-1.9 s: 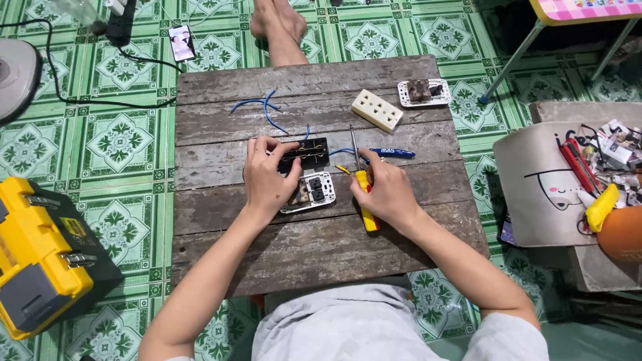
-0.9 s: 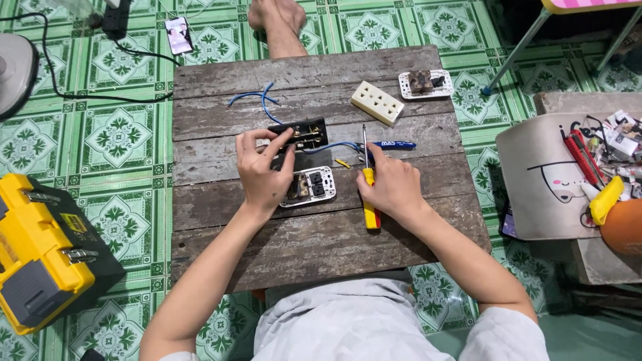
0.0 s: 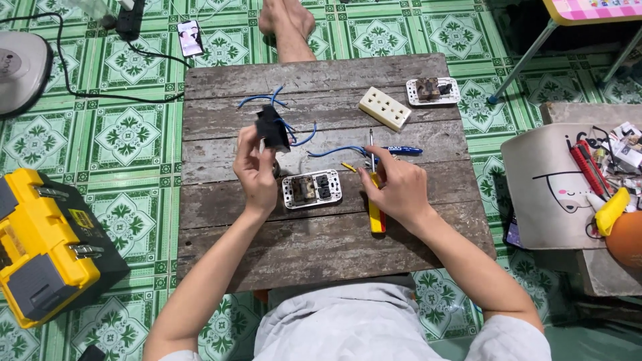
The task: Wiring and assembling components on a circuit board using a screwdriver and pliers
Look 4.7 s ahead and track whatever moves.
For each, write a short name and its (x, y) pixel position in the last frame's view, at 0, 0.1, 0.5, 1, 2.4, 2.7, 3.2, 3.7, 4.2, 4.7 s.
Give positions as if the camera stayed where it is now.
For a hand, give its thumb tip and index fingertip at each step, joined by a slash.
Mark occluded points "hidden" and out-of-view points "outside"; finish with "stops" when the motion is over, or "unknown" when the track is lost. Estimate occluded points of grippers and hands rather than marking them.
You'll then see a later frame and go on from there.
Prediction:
black socket housing: (273, 129) (265, 131) (267, 130) (273, 133) (274, 131) (274, 131) (266, 125) (253, 116) (249, 117) (273, 129)
left hand: (271, 140)/(272, 126) (262, 145)/(263, 127) (267, 151)/(272, 139) (272, 150)/(275, 138) (276, 149)/(274, 141) (279, 147)/(274, 124) (270, 143)/(265, 126) (255, 137)/(248, 122) (251, 133)/(249, 122) (270, 137)/(261, 130)
right hand: (362, 170)/(368, 149) (363, 170)/(367, 149) (363, 170)/(367, 151) (363, 172)/(366, 153) (366, 172)/(371, 151) (366, 174)/(372, 152) (364, 171)/(371, 150) (370, 142)/(366, 138) (347, 150)/(344, 144) (353, 146)/(346, 140)

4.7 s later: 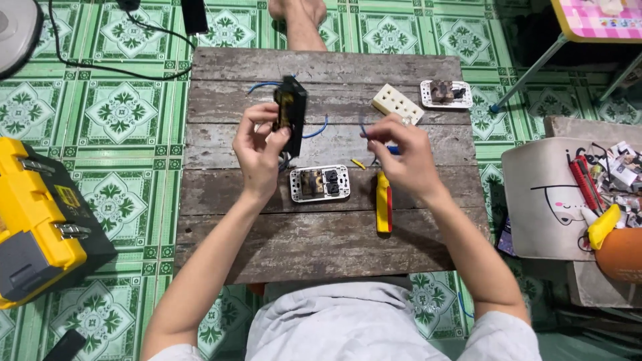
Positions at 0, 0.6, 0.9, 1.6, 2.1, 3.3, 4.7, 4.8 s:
black socket housing: (291, 115) (327, 145) (331, 147) (334, 153) (331, 149) (347, 153) (342, 155) (342, 153)
short blue wire: (364, 131) (387, 160) (382, 163) (377, 161) (379, 156) (356, 151) (345, 147) (344, 145)
left hand: (288, 123)/(278, 115) (328, 155)/(312, 144) (336, 161)/(315, 149) (341, 164)/(325, 152) (336, 158)/(322, 148) (342, 165)/(332, 150) stops
right hand: (368, 141)/(362, 134) (369, 171)/(373, 161) (363, 179)/(367, 170) (361, 174)/(366, 165) (360, 169)/(365, 156) (346, 168)/(374, 148) (350, 166)/(344, 172) (347, 169)/(344, 174)

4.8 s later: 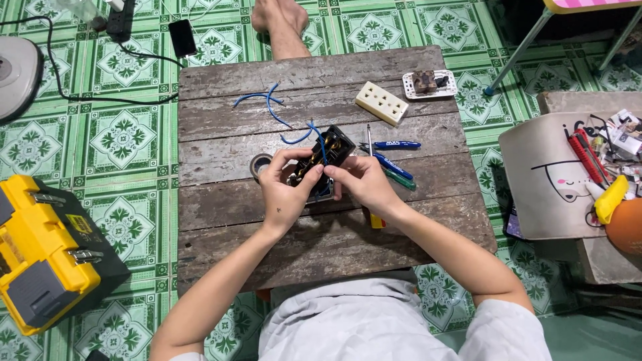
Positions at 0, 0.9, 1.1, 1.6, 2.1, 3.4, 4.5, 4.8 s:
black socket housing: (322, 156) (306, 157) stops
short blue wire: (323, 148) (320, 165) stops
left hand: (324, 164)/(313, 154) (292, 154)/(297, 139) (295, 153)/(295, 138) (300, 157)/(292, 147) (298, 155)/(292, 144) (305, 158)/(297, 144) (299, 159)/(293, 147) (298, 156)/(294, 146)

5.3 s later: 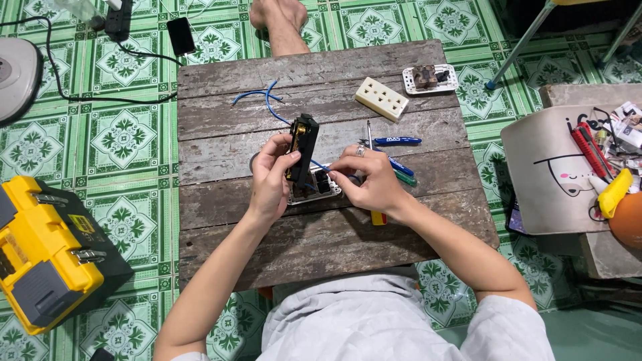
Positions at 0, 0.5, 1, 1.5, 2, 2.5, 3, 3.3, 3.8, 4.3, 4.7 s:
black socket housing: (302, 151) (294, 145) (277, 139) (265, 134) (283, 141) (289, 146) (293, 144) stops
yellow and red screwdriver: (375, 180) (375, 180) (373, 177) (359, 173) (351, 183) (355, 183) (360, 176) stops
short blue wire: (319, 164) (316, 160) (317, 152) (301, 142) hidden hidden hidden hidden hidden hidden hidden
left hand: (294, 150)/(292, 141) (290, 145)/(288, 135) (274, 139)/(270, 128) (267, 138)/(256, 129) (291, 148)/(276, 139) (298, 152)/(284, 144) (300, 150)/(288, 142) (298, 148)/(285, 138) (301, 149)/(290, 141) stops
right hand: (332, 172)/(331, 176) (355, 147)/(346, 139) (365, 162)/(376, 157) (349, 163)/(344, 146) (336, 178)/(326, 170) (338, 174)/(328, 167) (341, 170)/(334, 163) stops

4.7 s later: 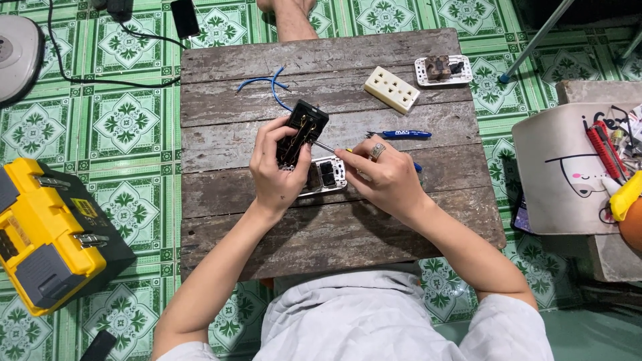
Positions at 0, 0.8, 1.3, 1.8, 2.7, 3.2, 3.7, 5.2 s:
black socket housing: (301, 133) (295, 129) (275, 123) (281, 127) (299, 125) (305, 134) (300, 126) (311, 142)
short blue wire: hidden hidden (311, 149) (316, 145) hidden hidden hidden (346, 128)
left hand: (308, 140)/(296, 130) (301, 134)/(286, 129) (267, 119)/(275, 105) (279, 127)/(270, 109) (322, 144)/(318, 130) (317, 146)/(318, 139) (304, 134)/(281, 136) (315, 160)/(305, 117)
right hand: (348, 161)/(340, 156) (351, 161)/(344, 155) (355, 157)/(348, 149) (356, 158)/(350, 148) (350, 162)/(343, 152) (350, 159)/(343, 155) (354, 150)/(350, 147) (341, 166)/(342, 163)

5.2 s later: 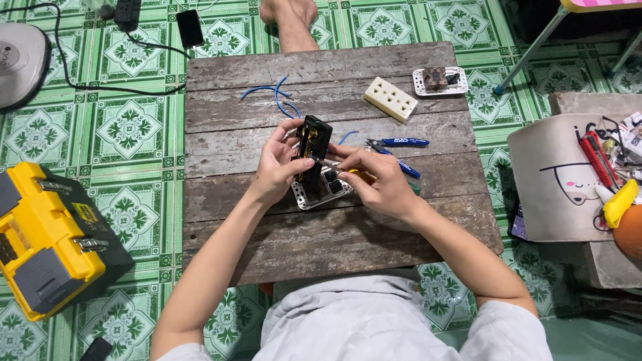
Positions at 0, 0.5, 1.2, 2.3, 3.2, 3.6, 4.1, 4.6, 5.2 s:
black socket housing: (313, 148) (309, 138) (301, 136) (305, 144) (311, 142) (313, 147) (314, 148) stops
yellow and red screwdriver: (361, 175) (357, 180) (368, 175) (383, 173) (386, 167) stops
short blue wire: (347, 135) (341, 141) (332, 150) hidden hidden hidden hidden hidden hidden
left hand: (316, 166)/(307, 124) (315, 150)/(298, 109) (306, 143)/(288, 108) (314, 148)/(298, 123) (319, 146)/(306, 118) (322, 152)/(309, 125) (322, 153)/(310, 127) stops
right hand: (342, 172)/(343, 169) (338, 179)/(339, 174) (345, 166)/(346, 162) (355, 160)/(352, 160) (356, 153)/(354, 153) (351, 151)/(352, 154) (350, 154)/(349, 155) stops

